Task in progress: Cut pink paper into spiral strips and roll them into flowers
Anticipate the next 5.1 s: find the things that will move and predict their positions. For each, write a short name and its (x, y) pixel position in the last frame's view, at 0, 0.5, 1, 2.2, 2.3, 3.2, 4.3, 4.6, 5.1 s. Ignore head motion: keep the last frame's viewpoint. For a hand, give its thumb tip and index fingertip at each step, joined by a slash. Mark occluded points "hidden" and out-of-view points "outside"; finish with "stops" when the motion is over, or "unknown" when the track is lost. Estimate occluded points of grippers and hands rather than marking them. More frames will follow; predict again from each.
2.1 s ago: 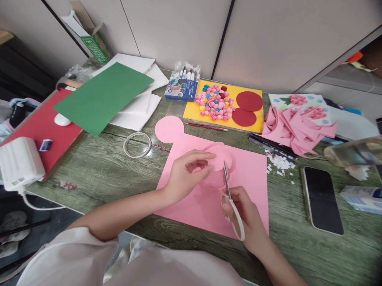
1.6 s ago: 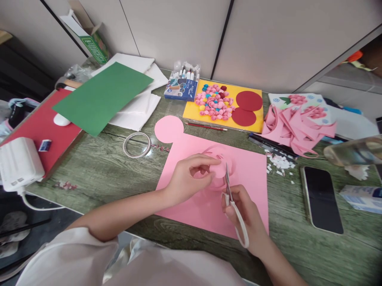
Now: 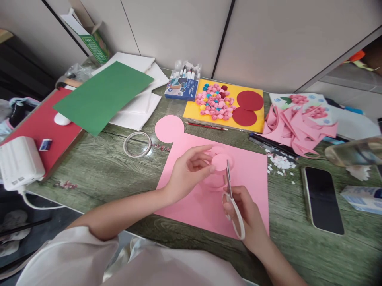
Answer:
pink paper spiral: (220, 163) (219, 168) (216, 167) (218, 168) (219, 169) (213, 166) stops
left hand: (216, 169)/(213, 149) (217, 173)/(219, 162) (213, 167)/(216, 157) (215, 172)/(218, 162) (216, 173)/(220, 164) (209, 163)/(212, 153) (212, 173)/(220, 164) (211, 171)/(220, 165) (210, 168)/(217, 159)
right hand: (225, 202)/(224, 195) (226, 204)/(224, 197) (224, 204)/(223, 200) (225, 206)/(224, 198) (225, 206)/(224, 198) (220, 206)/(220, 203) stops

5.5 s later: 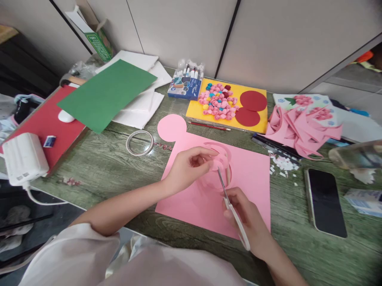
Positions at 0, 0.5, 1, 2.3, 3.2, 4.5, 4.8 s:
white-handled scissors: (228, 203) (259, 179) (254, 179) (274, 179) stops
left hand: (212, 163)/(216, 156) (212, 155)/(211, 152) (212, 160)/(210, 153) (208, 158)/(202, 145) (215, 167)/(215, 158) (213, 164)/(219, 150) (210, 161)/(216, 148)
right hand: (223, 208)/(225, 205) (259, 186)/(259, 177) (235, 168)/(233, 159) (224, 162)/(228, 170) (229, 166)/(226, 166) (234, 166)/(234, 157) (227, 174)/(230, 162)

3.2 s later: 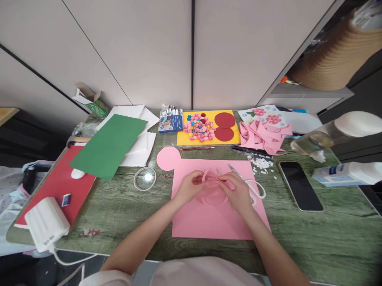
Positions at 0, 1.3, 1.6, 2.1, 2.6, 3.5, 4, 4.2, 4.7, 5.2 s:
pink paper spiral: (212, 180) (212, 181) (210, 178) (211, 180) (210, 183) (205, 176) (209, 180) (213, 178) (186, 196) (188, 195)
left hand: (210, 185)/(208, 178) (208, 183)/(210, 170) (205, 181)/(207, 169) (209, 182)/(210, 173) (207, 181)/(214, 179) (205, 179)/(206, 173) (213, 186)/(211, 176) (207, 183)/(204, 168) (175, 181)/(186, 184) (185, 195)/(189, 182)
right hand: (219, 181)/(218, 181) (223, 180)/(221, 173) (220, 187)/(219, 178) (220, 183)/(216, 181) (216, 184)/(215, 176) (224, 177)/(221, 167) (218, 180)/(224, 165) (222, 176)/(230, 159) (190, 219)/(174, 210) (218, 192)/(217, 181)

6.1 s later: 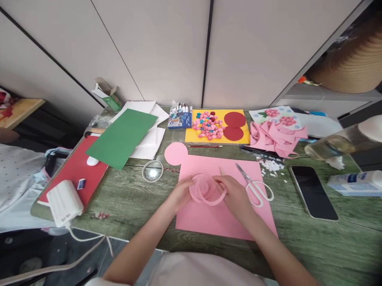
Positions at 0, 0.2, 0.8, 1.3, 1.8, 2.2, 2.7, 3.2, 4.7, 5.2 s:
pink paper spiral: (206, 189) (209, 191) (208, 186) (208, 186) (207, 180) (206, 176) (207, 182) (212, 184) (209, 181) (209, 181)
left hand: (199, 181)/(203, 176) (202, 188)/(207, 178) (204, 184)/(206, 174) (195, 173)/(205, 172) (204, 185)/(205, 170) (190, 177)/(191, 172) (206, 204)/(205, 182) (204, 196)/(205, 178) (190, 191)/(195, 179) (162, 179)/(162, 170)
right hand: (218, 184)/(212, 181) (222, 175)/(218, 174) (210, 175)/(206, 172) (211, 179)/(206, 171) (211, 175)/(208, 172) (218, 185)/(205, 179) (235, 193)/(227, 181) (226, 196)/(222, 183) (240, 209)/(233, 190) unknown

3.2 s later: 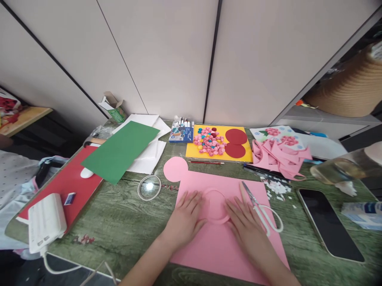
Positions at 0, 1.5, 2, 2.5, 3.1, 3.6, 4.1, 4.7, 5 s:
thin roll of white tape: (149, 188) (149, 188) (150, 186) (161, 185) (200, 198) (198, 200) (196, 199) (206, 212) (164, 186)
left hand: (205, 221)/(206, 199) (189, 213)/(195, 199) (159, 198)/(159, 187) (166, 197)/(170, 188) (205, 216)/(208, 205) (205, 217)/(210, 206) (203, 217)/(209, 208) (209, 231)/(217, 225) (173, 197)/(176, 189)
right hand: (230, 222)/(224, 206) (247, 242)/(238, 217) unknown

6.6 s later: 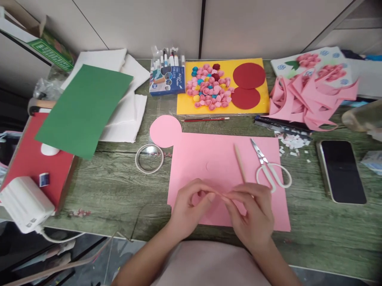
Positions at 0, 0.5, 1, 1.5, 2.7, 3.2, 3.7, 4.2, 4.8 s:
small piece of white tape: (215, 178) (217, 169) (212, 168) (211, 168) (212, 166) (213, 170) (211, 168) stops
left hand: (213, 192)/(215, 194) (204, 188)/(209, 173) stops
right hand: (226, 195)/(225, 196) (222, 172)/(219, 171) (218, 167)/(214, 171) (216, 168)/(216, 170) (218, 166)/(215, 169) (219, 175)/(214, 172) (219, 173)/(213, 170) (219, 171)/(212, 169) (220, 170)/(212, 168)

